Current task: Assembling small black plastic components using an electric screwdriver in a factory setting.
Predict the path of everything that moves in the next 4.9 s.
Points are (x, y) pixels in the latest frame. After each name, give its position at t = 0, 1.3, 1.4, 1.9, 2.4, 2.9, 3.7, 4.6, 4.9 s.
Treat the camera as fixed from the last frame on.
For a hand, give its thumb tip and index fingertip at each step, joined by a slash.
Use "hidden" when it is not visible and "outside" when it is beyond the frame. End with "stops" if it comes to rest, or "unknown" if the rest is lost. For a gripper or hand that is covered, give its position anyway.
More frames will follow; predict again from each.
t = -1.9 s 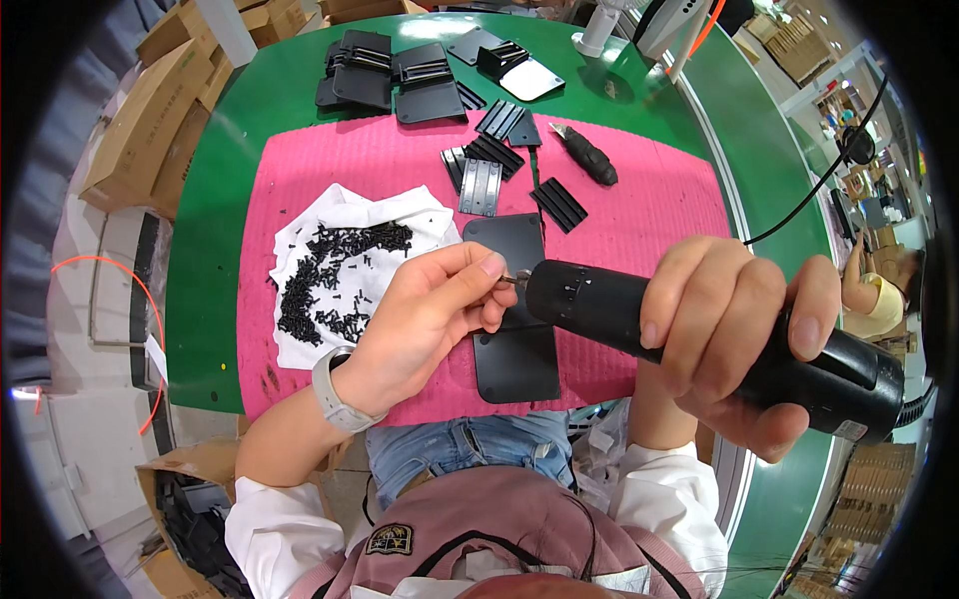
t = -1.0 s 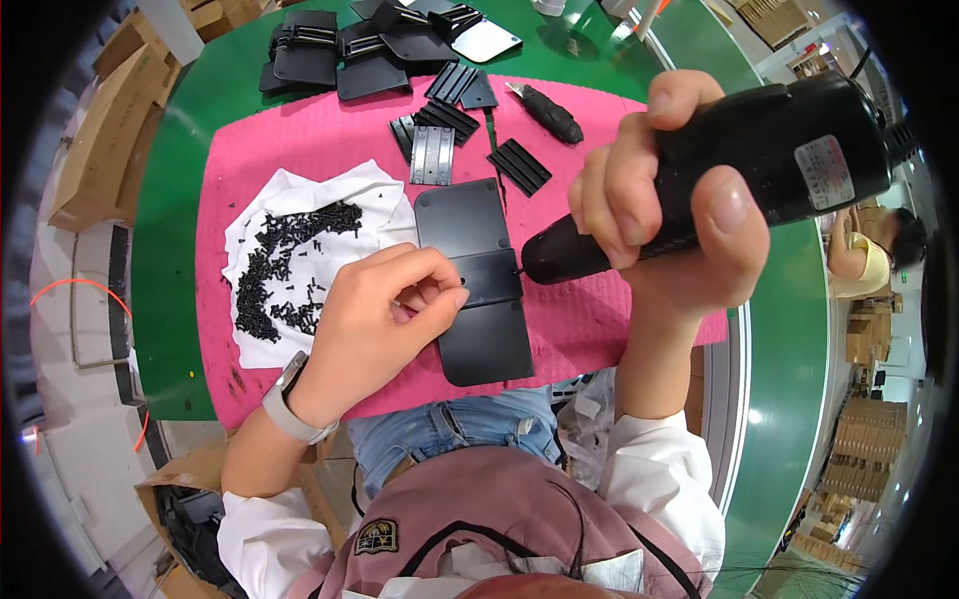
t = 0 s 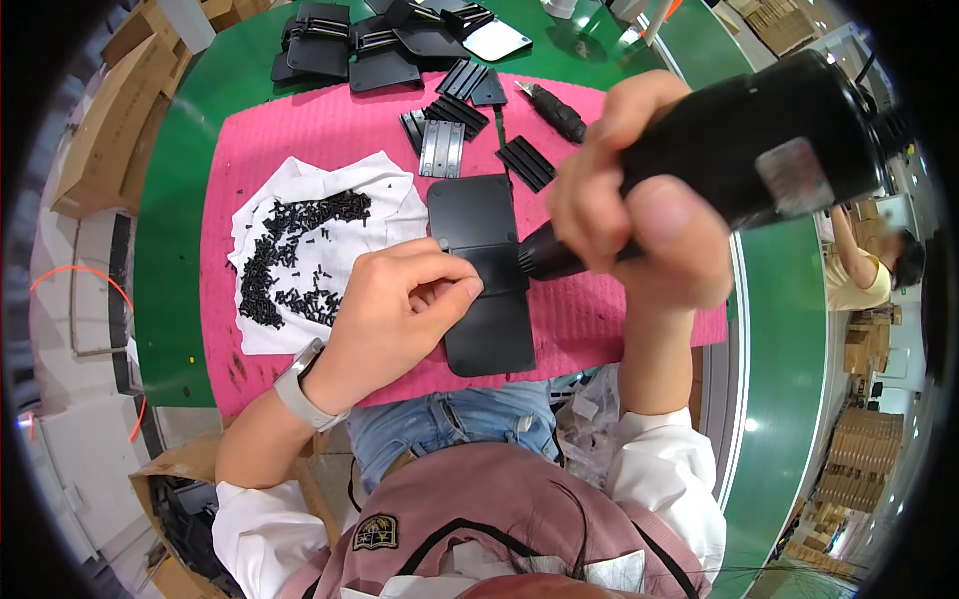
black electric screwdriver: (704, 168) (657, 189) (652, 188) (649, 107) (601, 84) (568, 69) (656, 173) hidden hidden
black hinged plastic stand: (481, 273) (481, 220) (481, 220) (481, 220) (475, 248) (475, 253) (485, 223) (170, 394) (202, 519)
left hand: (468, 291)/(467, 284) (474, 324)/(460, 308) (475, 329)/(459, 314) (452, 264)/(429, 248) (456, 245)/(449, 223) (454, 242)/(440, 224) (461, 265)/(439, 208) (161, 414)/(155, 373) (193, 533)/(202, 523)
right hand: (640, 179)/(602, 111) (754, 157)/(674, 97) (742, 145)/(663, 94) (696, 63)/(589, 17) (561, 82)/(511, 47) (447, 152)/(470, 99) (645, 165)/(691, 116) (476, 287)/(421, 219) (406, 299)/(410, 286)

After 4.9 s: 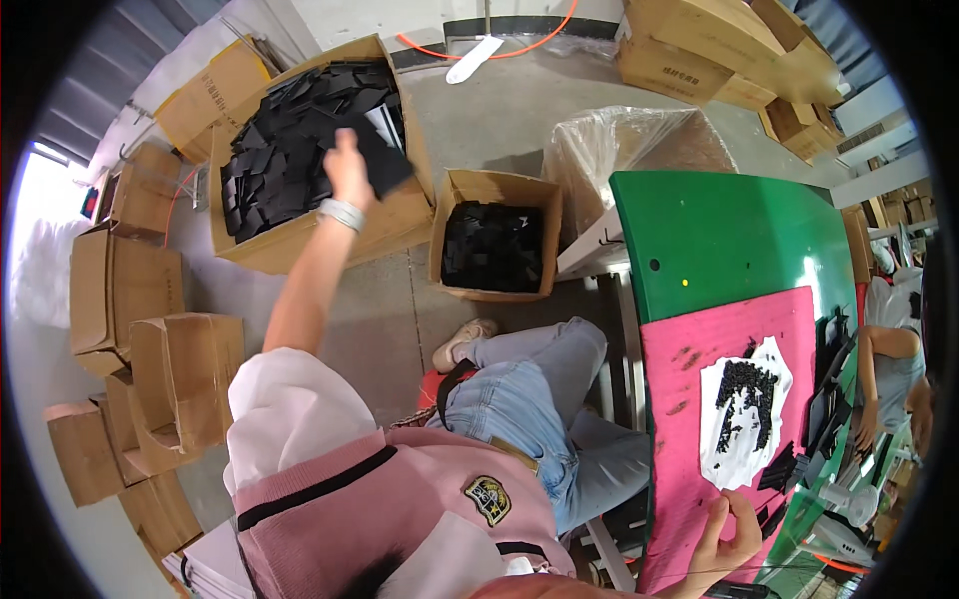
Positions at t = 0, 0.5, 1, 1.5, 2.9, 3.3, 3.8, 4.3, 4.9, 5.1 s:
black hinged plastic stand: hidden hidden (836, 454) (837, 467) (776, 487) (772, 502) (767, 503) (757, 499) (709, 520) (709, 519)
small black cover plate: (753, 519) (753, 519) (753, 519) (753, 519) (779, 533) (776, 509) (773, 511) (763, 508) (715, 524) (715, 524)
left hand: (344, 128)/(355, 142) (335, 152)/(326, 163) (566, 80)/(564, 51) (827, 428)/(835, 414) (793, 481)/(787, 475) (791, 497)/(782, 491) (789, 495)/(776, 491) (772, 500)/(763, 495) (729, 336)/(754, 335) (731, 346)/(742, 342)
right hand: (727, 500)/(729, 496) (694, 506)/(698, 501) (813, 468)/(832, 470) (823, 467)/(838, 484) (778, 536)/(793, 531) (756, 523)/(775, 529) (754, 524)/(774, 528) (738, 522)/(762, 523) (695, 540)/(716, 542) (694, 539)/(715, 541)

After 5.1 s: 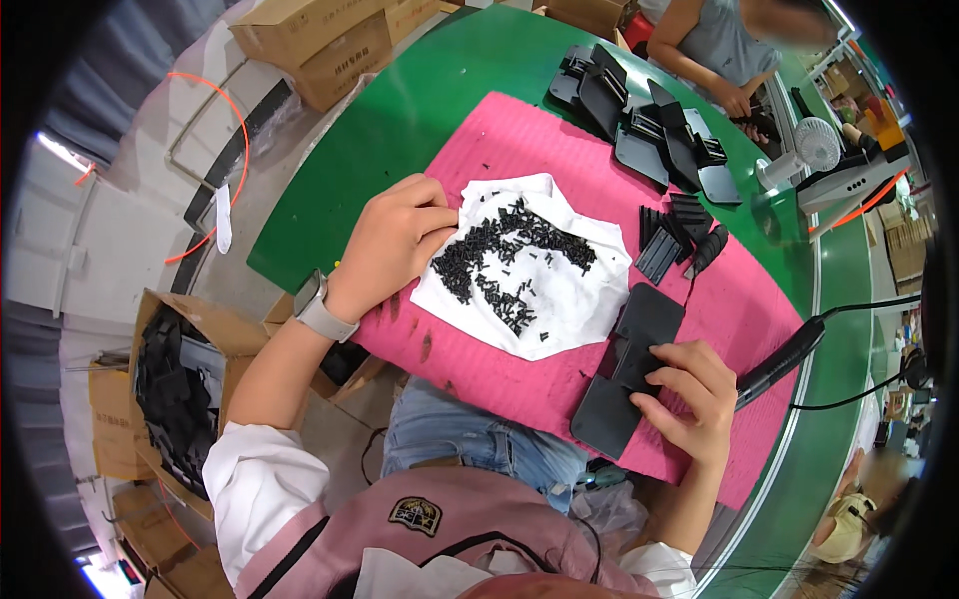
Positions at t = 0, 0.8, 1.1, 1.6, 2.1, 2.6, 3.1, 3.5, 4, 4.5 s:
left hand: (450, 237)/(454, 223) (499, 222)/(506, 212) (418, 218)/(431, 199) (465, 254)/(474, 215) (460, 259)/(462, 236) (451, 256)/(450, 233) (445, 240)/(455, 223) (433, 213)/(434, 207) (527, 240)/(525, 232) (410, 249)/(432, 212)

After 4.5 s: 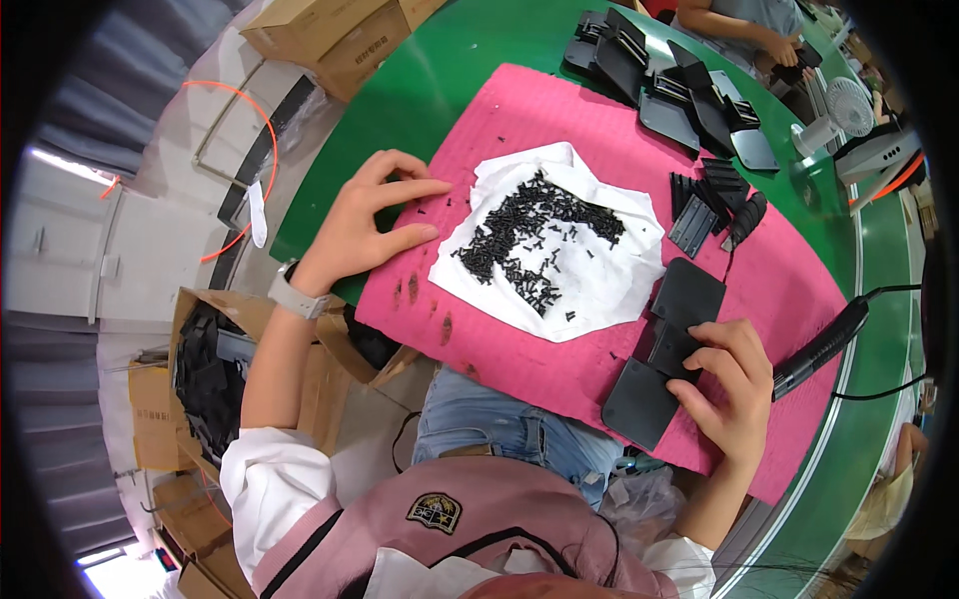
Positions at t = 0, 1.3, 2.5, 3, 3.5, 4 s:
black electric screwdriver: (817, 352) (817, 352) (808, 349) (862, 359) (860, 403) (844, 380)
left hand: (426, 229)/(446, 190) (430, 224)/(434, 209) (575, 202)/(571, 193) (684, 312)/(681, 323) (677, 327)/(676, 327) (664, 342)/(661, 340)
right hand: (675, 386)/(702, 362) (673, 386)/(703, 362) (824, 342)/(844, 362) (892, 375)/(884, 260) unknown

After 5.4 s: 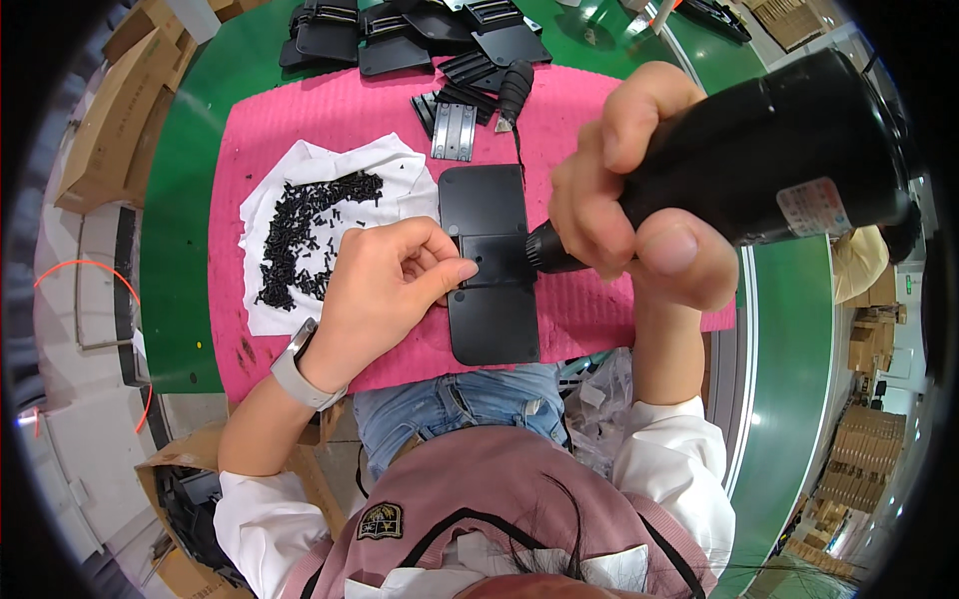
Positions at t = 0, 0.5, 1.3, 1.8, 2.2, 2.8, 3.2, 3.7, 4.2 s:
black electric screwdriver: (712, 180) (706, 177) (678, 193) (682, 185) (657, 169) (600, 168) (627, 233) (690, 141) (687, 139)
black hinged plastic stand: (490, 262) (491, 257) (487, 267) (488, 264) (490, 263) (489, 266) (490, 268) (426, 254) (208, 535)
left hand: (467, 266)/(450, 272) (468, 259)/(451, 265) (462, 259)/(458, 248) (461, 245)/(439, 214) (470, 257)/(454, 232) (473, 260)/(455, 241) (472, 257)/(456, 234) (410, 278)/(371, 209) (212, 542)/(215, 546)
right hand: (635, 241)/(612, 118) (616, 224)/(604, 133) (823, 206)/(757, 111) (766, 190)/(670, 84) (617, 193)/(559, 77) (526, 249)/(514, 128) (521, 315)/(513, 157) (674, 121)/(681, 101) (657, 127)/(697, 86)

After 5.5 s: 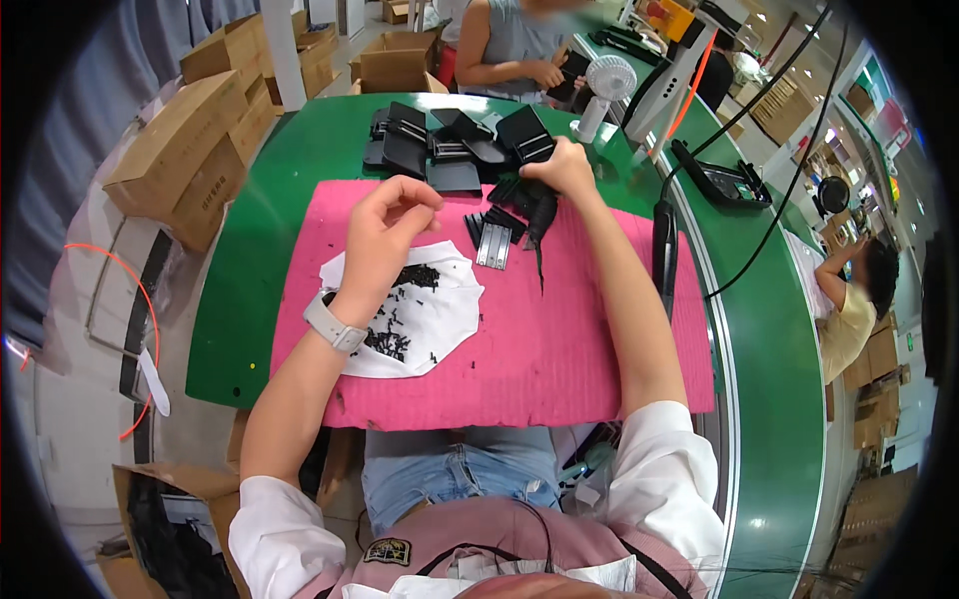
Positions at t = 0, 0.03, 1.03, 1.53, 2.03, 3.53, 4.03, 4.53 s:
black electric screwdriver: (664, 258) (664, 258) (664, 258) (664, 258) (664, 258) (677, 226) (660, 257) (660, 237)
black hinged plastic stand: (532, 147) (537, 147) (439, 246) (446, 251) (465, 266) (522, 311) stops
small black cover plate: hidden hidden (494, 230) (461, 239) (476, 260) (530, 308) stops
left hand: (427, 209)/(434, 204) (430, 211)/(437, 206) (422, 233)/(423, 224) (430, 237)/(428, 232) (436, 240)/(440, 238) (505, 297)/(503, 304) (520, 325)/(519, 321) (506, 303)/(491, 283)
right hand: (526, 169)/(557, 151) (531, 169)/(558, 150) (517, 241)/(515, 227) (473, 267)/(469, 240) (484, 289)/(481, 258) (720, 196)/(686, 160) (759, 258)/(703, 202) (712, 225)/(668, 191)

